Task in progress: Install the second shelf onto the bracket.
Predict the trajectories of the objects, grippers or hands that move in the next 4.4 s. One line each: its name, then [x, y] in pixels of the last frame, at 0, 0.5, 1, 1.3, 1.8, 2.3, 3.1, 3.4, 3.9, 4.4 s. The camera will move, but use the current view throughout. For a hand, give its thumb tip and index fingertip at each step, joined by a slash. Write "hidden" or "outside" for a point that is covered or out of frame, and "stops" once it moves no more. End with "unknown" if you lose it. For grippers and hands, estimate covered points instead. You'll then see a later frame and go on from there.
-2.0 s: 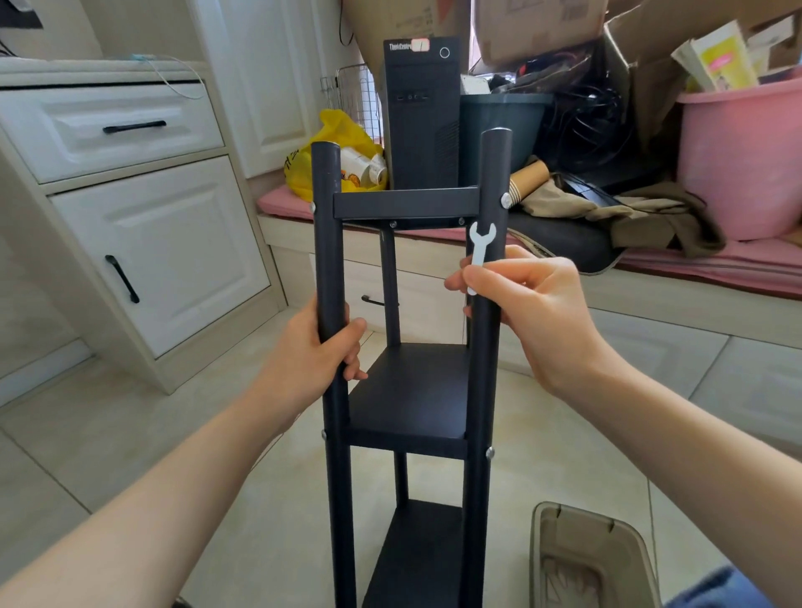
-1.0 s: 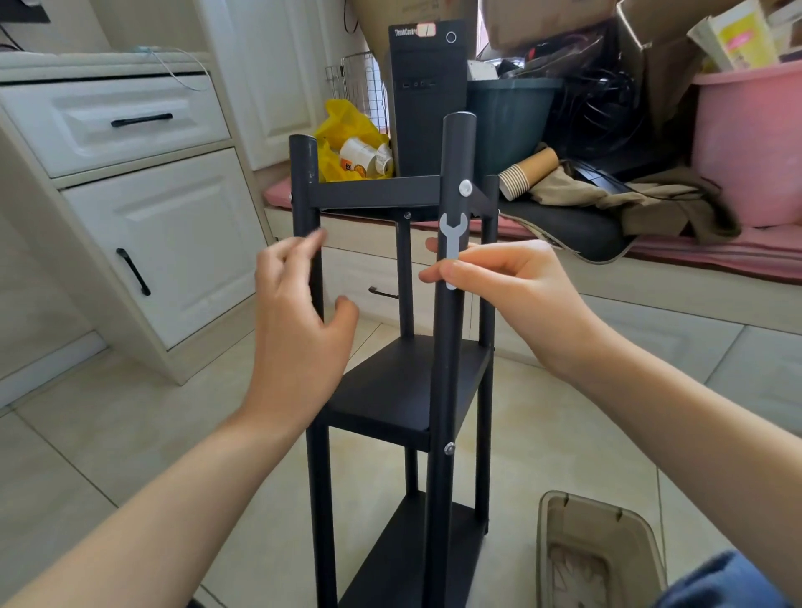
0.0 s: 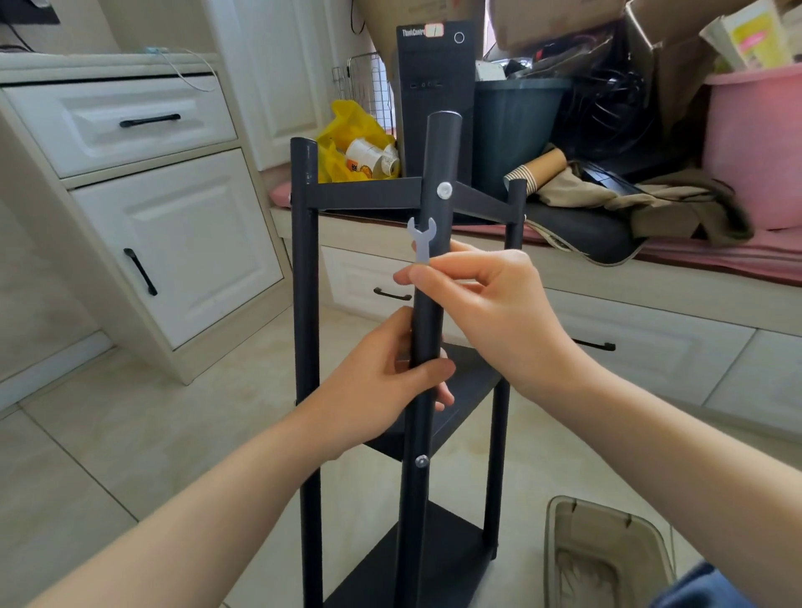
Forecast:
black three-tier metal rack: [414, 401] [417, 414] [407, 412] [414, 425] [432, 441] [430, 443] [427, 448] [426, 446] [431, 442] [430, 439]
small silver wrench: [422, 249] [413, 250] [415, 264] [412, 253] [417, 259] [404, 249] [397, 248] [394, 248] [407, 261] [396, 252]
left hand: [451, 361]/[443, 341] [447, 324]/[443, 292] [403, 306]/[408, 317] [414, 313]/[412, 330] [416, 324]/[407, 347] [420, 336]/[398, 352] [417, 352]/[388, 358] [415, 354]/[386, 360] [407, 348]/[377, 354] [401, 345]/[372, 351]
right hand: [414, 270]/[398, 275] [406, 274]/[386, 282] [408, 283]/[394, 302] [400, 266]/[387, 284] [408, 273]/[397, 290] [398, 259]/[392, 287] [383, 250]/[374, 269] [391, 252]/[393, 288] [404, 272]/[396, 296] [399, 263]/[389, 291]

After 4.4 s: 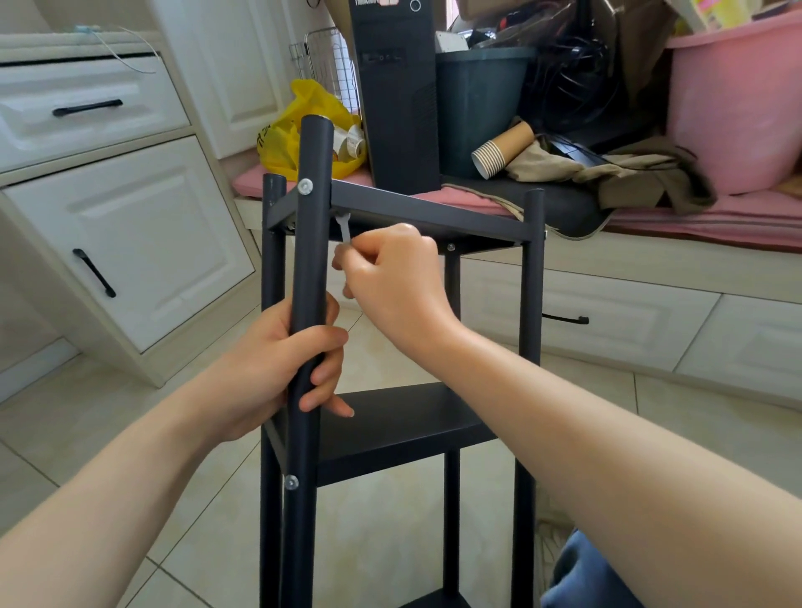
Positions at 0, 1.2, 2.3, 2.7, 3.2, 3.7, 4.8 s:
black three-tier metal rack: [388, 429] [379, 437] [385, 445] [387, 453] [383, 450] [378, 435] [410, 426]
small silver wrench: [346, 234] [339, 234] [337, 239] [344, 245] [354, 252] [365, 235] [432, 196]
left hand: [354, 333]/[321, 341] [344, 345]/[316, 344] [354, 346]/[328, 350] [353, 348]/[329, 354] [348, 340]/[326, 346] [362, 314]/[340, 326] [421, 429]/[395, 366]
right hand: [350, 246]/[342, 276] [338, 240]/[332, 271] [336, 249]/[326, 276] [332, 243]/[322, 265] [355, 267]/[346, 292] [365, 245]/[369, 286] [423, 219]/[402, 240]

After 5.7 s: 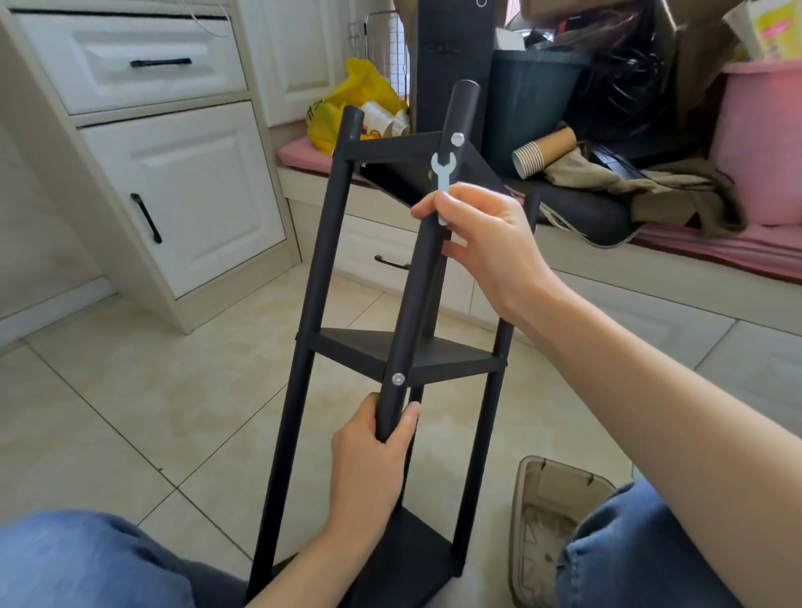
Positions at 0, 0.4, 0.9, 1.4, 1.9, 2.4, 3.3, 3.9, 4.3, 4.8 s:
black three-tier metal rack: [403, 355] [392, 342] [397, 350] [394, 353] [390, 366] [383, 372] [379, 376] [386, 381] [389, 385] [392, 361]
small silver wrench: [444, 186] [434, 230] [444, 290] [427, 288] [423, 319] [395, 402] [359, 388] [362, 388] [362, 387] [360, 359]
left hand: [413, 404]/[403, 430] [415, 376]/[398, 407] [411, 387]/[409, 394] [400, 375]/[401, 389] [373, 375]/[381, 396] [352, 375]/[363, 397] [347, 388]/[350, 382] [348, 391]/[347, 381] [347, 395]/[353, 386] [344, 372]/[339, 354]
right hand: [436, 202]/[415, 215] [424, 245]/[411, 257] [436, 300]/[421, 317] [421, 299]/[407, 318] [420, 329]/[398, 341] [389, 411]/[375, 411] [353, 397]/[358, 434] [358, 394]/[361, 430] [354, 393]/[347, 417] [356, 370]/[348, 391]

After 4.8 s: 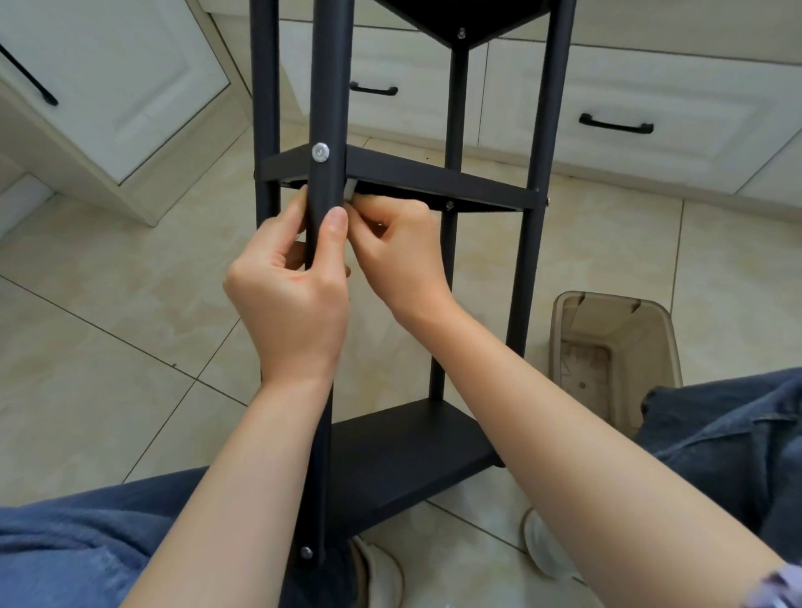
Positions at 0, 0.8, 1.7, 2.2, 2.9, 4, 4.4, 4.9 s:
black three-tier metal rack: [395, 181] [396, 181] [407, 201] [414, 200] [414, 202] [426, 207] [434, 206] [420, 210]
small silver wrench: [348, 193] [352, 203] [346, 214] [344, 208] [364, 231] [362, 215] [380, 226] [402, 239]
left hand: [325, 207]/[314, 186] [316, 204]/[311, 180] [318, 228]/[311, 208] [325, 226]/[315, 206] [332, 227]/[326, 205] [338, 228]/[328, 205] [341, 228]/[329, 204] [337, 231]/[317, 213]
right hand: [346, 210]/[341, 240] [352, 218]/[340, 240] [346, 223]/[344, 258] [343, 224]/[342, 252] [365, 247]/[360, 275] [358, 226]/[353, 252] [358, 227]/[353, 246] [403, 253]/[397, 276]

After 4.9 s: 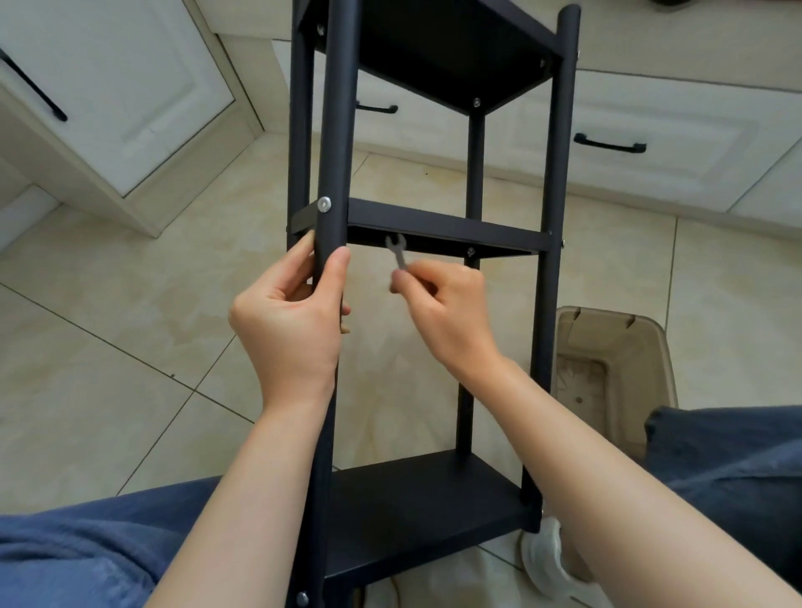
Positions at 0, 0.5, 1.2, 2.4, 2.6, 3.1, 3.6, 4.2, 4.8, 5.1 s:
black three-tier metal rack: [417, 229] [400, 233] [409, 201] [408, 178] [403, 183] [394, 190] [409, 185] [413, 206] [409, 233] [412, 239]
small silver wrench: [400, 257] [536, 195] [543, 85] [341, 2] [337, 31] [304, 61] [429, 189] [400, 246] [379, 256] [377, 264]
left hand: [336, 249]/[317, 232] [326, 256]/[292, 237] [268, 246]/[261, 234] [405, 246]/[433, 254] [430, 281]/[419, 260] [396, 276]/[378, 253] [391, 263]/[378, 237] [373, 268]/[369, 259] [357, 298]/[377, 309] [360, 304]/[382, 305]
right hand: [401, 270]/[395, 293] [529, 209]/[513, 224] [531, 108]/[527, 128] [348, 53]/[346, 100] [346, 74]/[339, 120] [311, 88]/[310, 135] [426, 203]/[405, 218] [408, 256]/[387, 269] [389, 268]/[387, 289] [384, 269]/[396, 304]

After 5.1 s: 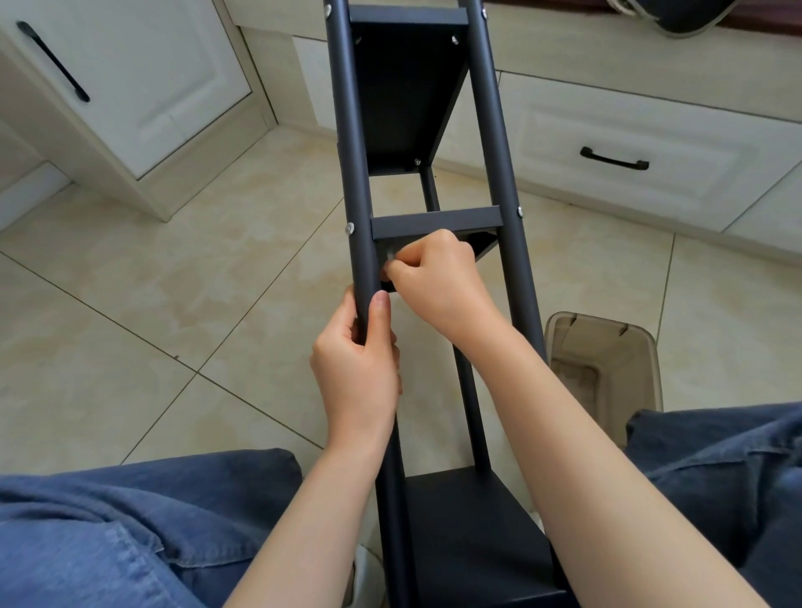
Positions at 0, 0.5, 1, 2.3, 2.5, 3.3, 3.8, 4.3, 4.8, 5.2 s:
black three-tier metal rack: [426, 236] [431, 237] [439, 237] [452, 238] [455, 236] [454, 238] [459, 238] [455, 246] [455, 245] [461, 237]
small silver wrench: [390, 257] [388, 257] [404, 253] [402, 250] [407, 250] [412, 252] [441, 249] [474, 245] [541, 161] [526, 138]
left hand: [374, 292]/[394, 295] [378, 294]/[394, 295] [383, 290]/[403, 298] [392, 291]/[412, 314] [390, 291]/[414, 309] [389, 292]/[410, 293] [392, 293]/[417, 309] [412, 298]/[416, 307] [400, 309]/[405, 299] [392, 305]/[400, 298]
right hand: [397, 262]/[406, 296] [385, 263]/[389, 291] [405, 264]/[408, 293] [402, 255]/[400, 285] [407, 258]/[410, 294] [411, 260]/[420, 296] [412, 253]/[410, 276] [476, 252]/[481, 285] [529, 177]/[526, 210] [524, 158]/[512, 182]

